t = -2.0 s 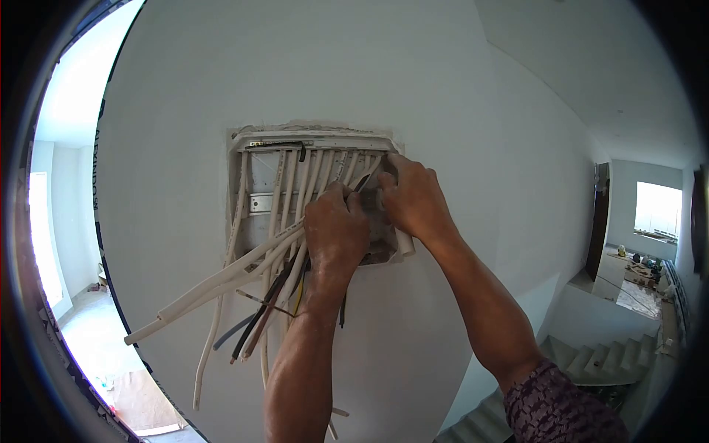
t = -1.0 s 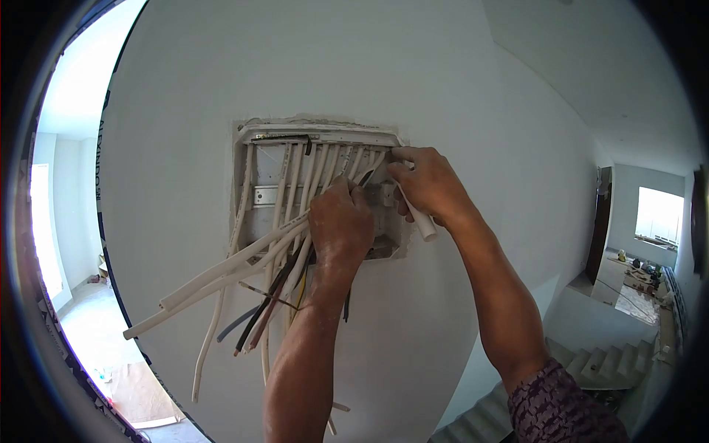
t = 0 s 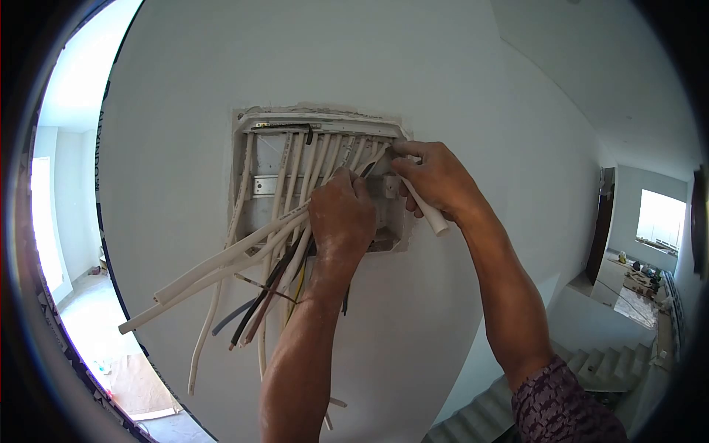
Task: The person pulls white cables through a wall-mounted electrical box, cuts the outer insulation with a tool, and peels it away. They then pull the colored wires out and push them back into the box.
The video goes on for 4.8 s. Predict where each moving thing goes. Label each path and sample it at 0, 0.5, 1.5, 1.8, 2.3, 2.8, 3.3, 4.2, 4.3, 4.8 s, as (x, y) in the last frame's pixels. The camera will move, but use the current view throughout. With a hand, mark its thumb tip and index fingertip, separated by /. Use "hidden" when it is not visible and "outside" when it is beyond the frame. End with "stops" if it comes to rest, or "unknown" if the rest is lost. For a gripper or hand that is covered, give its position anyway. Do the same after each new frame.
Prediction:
white-handled knife: (413, 193) (413, 195) (406, 205) (405, 207) (401, 212) stops
right hand: (398, 165)/(396, 158) (397, 167)/(397, 159) (394, 174)/(395, 159) (392, 176)/(395, 162) (391, 179)/(392, 165) (392, 182)/(392, 168) (393, 184)/(392, 170) (395, 184)/(392, 170) stops

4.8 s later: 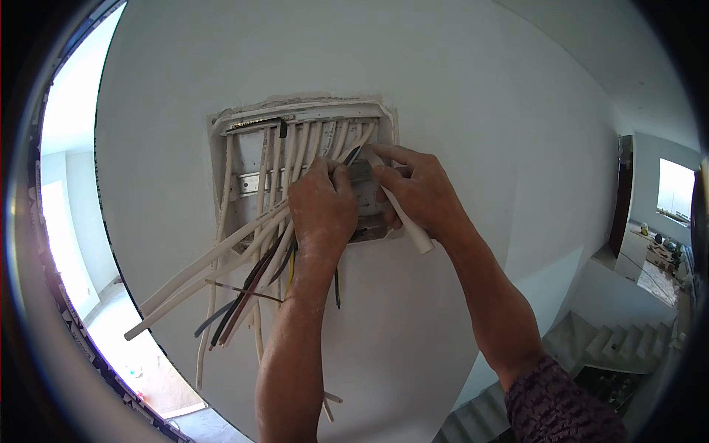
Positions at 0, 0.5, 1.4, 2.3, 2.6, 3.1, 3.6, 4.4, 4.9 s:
white-handled knife: (392, 200) (432, 217) (459, 229) (480, 198) (492, 108) (490, 125) (492, 134) (421, 231) (436, 220)
bunch of blue, brown and yellow-green wires: (337, 279) (413, 218) (564, 169) (614, 128) (632, 87) (643, 108) (651, 117) (349, 58) (492, 117)
strip of white outer insulation: hidden (414, 249) (470, 212) (482, 217) (482, 217) (410, 233) (401, 234) (351, 218) (392, 231)
white sheathed cable: (232, 264) (224, 263) (235, 274) (237, 269) (232, 277) (224, 282) (239, 246) (230, 279) (235, 274)
bundle of white cables: (261, 225) (268, 226) (271, 231) (278, 227) (276, 229) (273, 230) (277, 234) (268, 235) (280, 230)
left hand: (340, 167)/(337, 172) (362, 161)/(358, 171) (357, 142)/(350, 144) (365, 158)/(352, 147) (363, 159)/(349, 151) (373, 144)/(356, 141) (360, 148)/(354, 131) (356, 112)/(348, 126) (390, 137)/(382, 141)
right hand: (380, 172)/(378, 156) (404, 210)/(401, 210) (444, 212)/(431, 235) (458, 176)/(445, 204) (473, 73)/(464, 96) (462, 107)/(453, 140) (471, 107)/(450, 141) (415, 230)/(407, 239) (433, 229)/(445, 220)

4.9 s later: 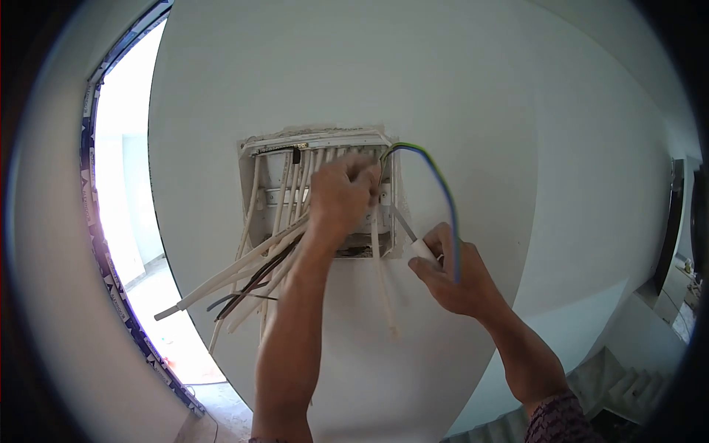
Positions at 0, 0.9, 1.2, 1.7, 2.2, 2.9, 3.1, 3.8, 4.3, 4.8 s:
white-handled knife: (422, 249) (453, 276) (424, 259) (386, 204) (379, 190) stops
bunch of blue, brown and yellow-green wires: (432, 164) (447, 128) (413, 134) stops
strip of white outer insulation: (377, 255) (375, 268) (353, 267) (355, 266) (354, 266) (361, 267) (363, 265) stops
white sheathed cable: (243, 270) (253, 272) (245, 273) (253, 268) (254, 263) (255, 266) (253, 265) (253, 257) stops
bundle of white cables: (282, 241) (294, 236) (289, 240) (293, 239) stops
left hand: (384, 167)/(381, 169) (380, 152)/(369, 167) (377, 179)/(373, 183) (372, 185)/(367, 185) (373, 187)/(368, 186) (372, 181)/(368, 179) stops
right hand: (416, 257)/(432, 250) (452, 289)/(450, 281) (423, 277)/(427, 248) (387, 219)/(391, 195) (381, 203)/(388, 184) (386, 216)/(391, 193) (386, 214)/(391, 191) (385, 214)/(390, 195) (383, 206)/(392, 191) (385, 214)/(393, 199)

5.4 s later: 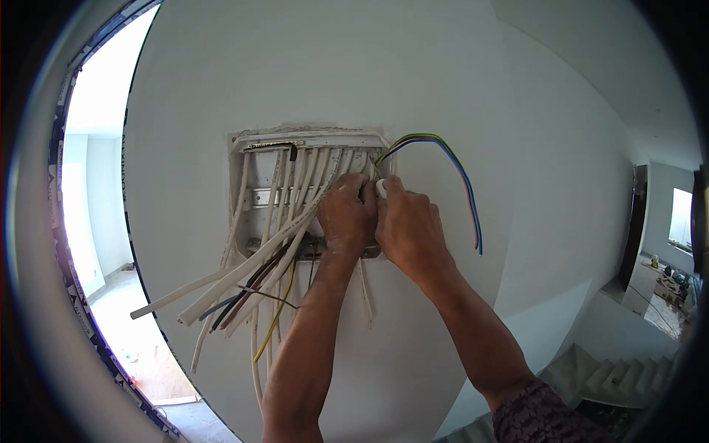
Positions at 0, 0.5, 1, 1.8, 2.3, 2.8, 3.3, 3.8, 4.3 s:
white-handled knife: (382, 188) (380, 188) (379, 189) (378, 187) (378, 185) (376, 185) (388, 199) (466, 330) (458, 397)
bunch of blue, brown and yellow-green wires: (446, 148) (446, 148) (446, 148) (446, 148) (446, 148) (446, 148) (446, 148) (446, 148) (452, 226)
white sheathed cable: (239, 267) (240, 268) (239, 266) (240, 259) (240, 261) (241, 261) (244, 247) (251, 264) (235, 275)
bundle of white cables: (288, 235) (287, 235) (288, 235) (287, 233) (288, 238) (287, 239) (281, 233) (294, 235) (259, 260)
left hand: (368, 185)/(363, 187) (366, 183)/(360, 187) (366, 184)/(359, 187) (366, 180)/(361, 186) (364, 181)/(361, 185) (366, 183)/(362, 186) (356, 177)/(357, 179) (367, 157)/(379, 183) (369, 165)/(375, 169)
right hand: (385, 209)/(391, 197) (386, 212)/(392, 200) (385, 210)/(390, 199) (381, 209)/(389, 200) (383, 208)/(389, 201) (382, 203)/(388, 200) (394, 221)/(402, 214) (469, 341)/(466, 327) (462, 403)/(457, 397)

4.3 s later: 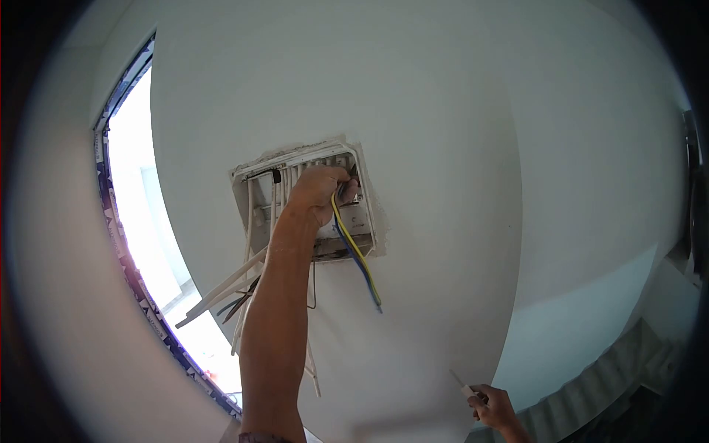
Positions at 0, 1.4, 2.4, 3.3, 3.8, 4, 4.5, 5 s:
white-handled knife: (469, 392) (463, 408) (497, 349) (330, 159) (331, 162) (326, 165) (326, 166) (319, 171)
bunch of blue, brown and yellow-green wires: (350, 243) (356, 239) (292, 186) (255, 187) (260, 185) (261, 185) (264, 182) (266, 178)
white sheathed cable: (238, 281) (246, 271) (250, 276) (255, 273) stops
bundle of white cables: (256, 268) (272, 258) (279, 251) stops
left hand: (343, 170)/(350, 173) (346, 164)/(349, 170) (339, 161)/(334, 166) (313, 156)/(315, 164) stops
right hand: (470, 399)/(469, 391) (466, 411)/(462, 404) (497, 356)/(496, 345) (341, 130)/(347, 141) (341, 140)/(349, 146) (331, 145)/(346, 151) (327, 148)/(346, 151) (328, 161)/(339, 158)

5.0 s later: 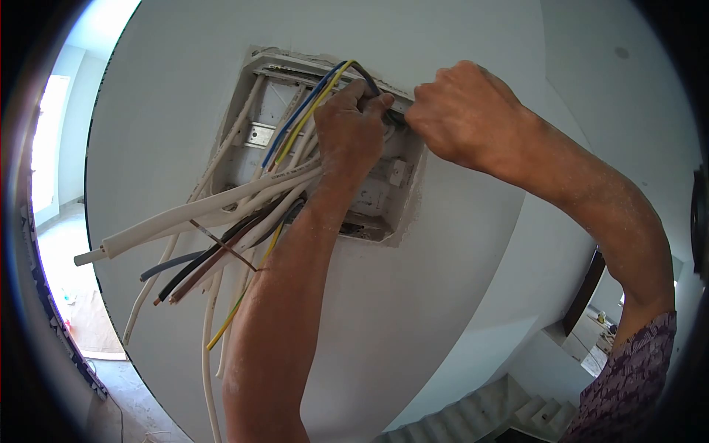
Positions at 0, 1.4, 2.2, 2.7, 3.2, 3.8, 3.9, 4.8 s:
white-handled knife: (408, 120) (496, 160) (463, 392) (433, 417) (413, 438) (390, 440) (387, 442) outside
bunch of blue, brown and yellow-green wires: (326, 83) (366, 127) (485, 178) (518, 187) (455, 158) stops
white sheathed cable: (222, 217) (218, 218) (237, 219) (277, 206) (277, 206) (281, 148) (250, 151) (325, 135)
bundle of white cables: (271, 192) (267, 196) (300, 193) (331, 195) stops
left hand: (386, 99)/(378, 108) (400, 112)/(392, 115) (451, 122)/(425, 140) (500, 146)/(486, 135) (433, 214)/(421, 183) (304, 178)/(265, 202) (264, 193)/(224, 210) (322, 151)/(295, 143)
right hand: (434, 117)/(447, 123) (518, 168)/(513, 153) (472, 394)/(463, 390) (440, 419)/(431, 413) (421, 437)/(410, 433) outside/(386, 437) outside/(385, 440) outside

